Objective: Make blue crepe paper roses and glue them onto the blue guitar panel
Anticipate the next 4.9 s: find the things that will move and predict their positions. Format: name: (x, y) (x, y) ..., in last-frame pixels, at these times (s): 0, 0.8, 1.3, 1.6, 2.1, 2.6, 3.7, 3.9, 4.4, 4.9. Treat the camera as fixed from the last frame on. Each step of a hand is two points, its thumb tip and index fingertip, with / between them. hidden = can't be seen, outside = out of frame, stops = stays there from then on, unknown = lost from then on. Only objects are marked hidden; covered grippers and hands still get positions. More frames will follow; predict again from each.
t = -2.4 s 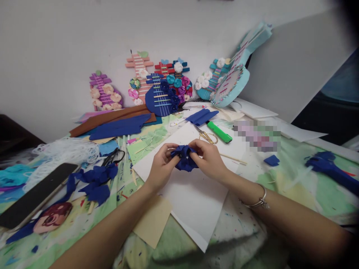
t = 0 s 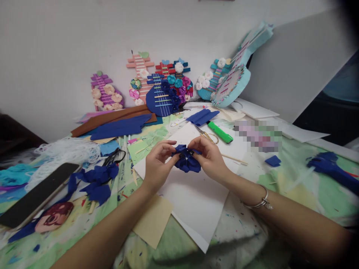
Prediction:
blue crepe paper rose: (187, 159) (188, 164) (187, 168) (189, 166) stops
left hand: (181, 154)/(175, 153) (179, 156)/(184, 156) (177, 154)/(183, 158) (185, 160)/(184, 159) (181, 157)/(182, 160) (183, 159)/(182, 160) (182, 157)/(185, 158) (181, 159)/(186, 158) (181, 158)/(181, 158) (181, 158)/(184, 159)
right hand: (193, 154)/(190, 148) (190, 151)/(185, 152) (190, 155)/(182, 155) (191, 154)/(183, 155) (191, 153)/(182, 155) (191, 152)/(186, 157) (191, 153)/(187, 154) (191, 153)/(184, 153) (193, 151)/(187, 154) (192, 153)/(186, 155)

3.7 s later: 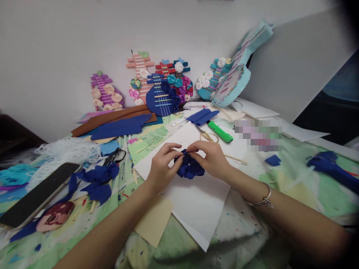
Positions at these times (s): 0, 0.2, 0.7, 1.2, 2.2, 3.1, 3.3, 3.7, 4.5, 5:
right hand: (191, 153)/(187, 154) (192, 153)/(185, 152) (193, 151)/(188, 154) (192, 152)/(186, 155) (189, 156)/(189, 152) (188, 160)/(187, 150) (188, 158)/(188, 153) (190, 156)/(190, 156) (192, 158)/(190, 157) (193, 157)/(190, 153)

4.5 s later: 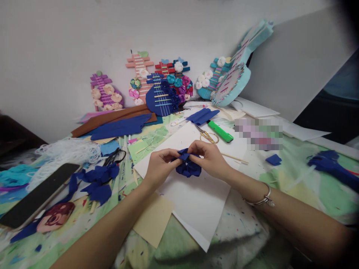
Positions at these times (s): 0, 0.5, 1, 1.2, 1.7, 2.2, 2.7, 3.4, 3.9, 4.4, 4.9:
left hand: (184, 160)/(182, 158) (182, 158)/(181, 156) (181, 156)/(176, 148) (180, 157)/(180, 154) (184, 162)/(183, 154) (186, 163)/(185, 154) (181, 162)/(182, 156) (180, 159)/(183, 160) (179, 158)/(175, 148) (182, 158)/(180, 151) (181, 160)/(179, 151)
right hand: (192, 158)/(190, 157) (193, 157)/(190, 153) (193, 156)/(189, 156) (193, 157)/(190, 157) (191, 156)/(187, 157) (192, 157)/(188, 158) (189, 157)/(185, 160) (190, 158)/(183, 155) (195, 159)/(183, 150) (191, 156)/(184, 156) (191, 157)/(189, 159)

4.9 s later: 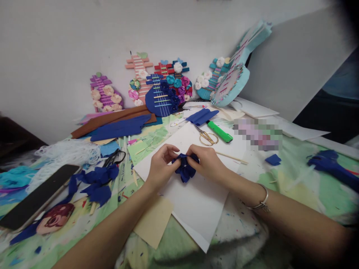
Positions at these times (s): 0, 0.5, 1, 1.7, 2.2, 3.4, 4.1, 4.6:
blue crepe paper rose: (185, 167) (184, 164) (185, 162) (186, 162) (186, 163) (185, 162) (184, 165) (180, 160)
left hand: (180, 160)/(178, 152) (178, 158)/(177, 151) (184, 165)/(182, 148) (181, 162)/(185, 152) (183, 157)/(182, 150) (179, 158)/(179, 151) (180, 161)/(182, 152) (180, 159)/(175, 144)
right hand: (190, 158)/(188, 160) (188, 162)/(182, 149) (194, 156)/(186, 154) (190, 158)/(186, 153) (186, 161)/(184, 154) (190, 158)/(187, 156) (190, 159)/(188, 159) (189, 157)/(187, 159)

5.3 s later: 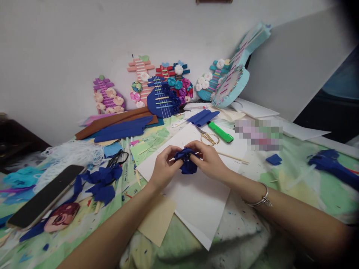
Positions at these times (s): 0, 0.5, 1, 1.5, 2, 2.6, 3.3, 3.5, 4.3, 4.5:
blue crepe paper rose: (187, 161) (187, 163) (186, 164) (184, 159) (180, 159) (179, 159) (179, 158) (179, 158) (181, 157) (182, 158)
left hand: (185, 160)/(183, 153) (183, 159)/(186, 155) (182, 161)/(183, 160) (181, 158)/(180, 150) (182, 159)/(182, 154) (178, 157)/(180, 153) (179, 157)/(181, 153) (178, 157)/(181, 153) stops
right hand: (192, 156)/(185, 150) (190, 157)/(184, 153) (191, 158)/(184, 154) (190, 155)/(181, 150) (192, 158)/(186, 155) (194, 153)/(188, 154) (194, 153)/(190, 155) (193, 154)/(189, 157) (191, 159)/(184, 139) (188, 159)/(182, 151)

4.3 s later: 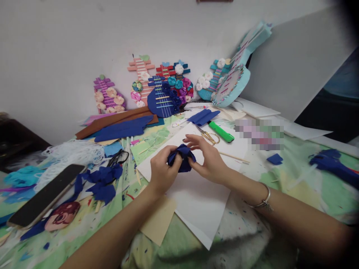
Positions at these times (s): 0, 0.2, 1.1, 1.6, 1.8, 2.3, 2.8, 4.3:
blue crepe paper rose: (182, 157) (182, 157) (185, 160) (190, 160) (190, 159) (186, 158) (188, 160) (186, 154)
left hand: (177, 153)/(181, 152) (178, 153)/(182, 153) (180, 157)/(180, 161) (181, 159)/(188, 156) (185, 161)/(191, 153) (182, 154)/(181, 147) (182, 155)/(182, 151) (182, 154)/(178, 147)
right hand: (192, 159)/(185, 138) (189, 158)/(183, 151) (190, 156)/(192, 159) (192, 156)/(188, 153) (193, 156)/(184, 149) (190, 156)/(183, 148) (192, 154)/(187, 153) (194, 155)/(194, 149)

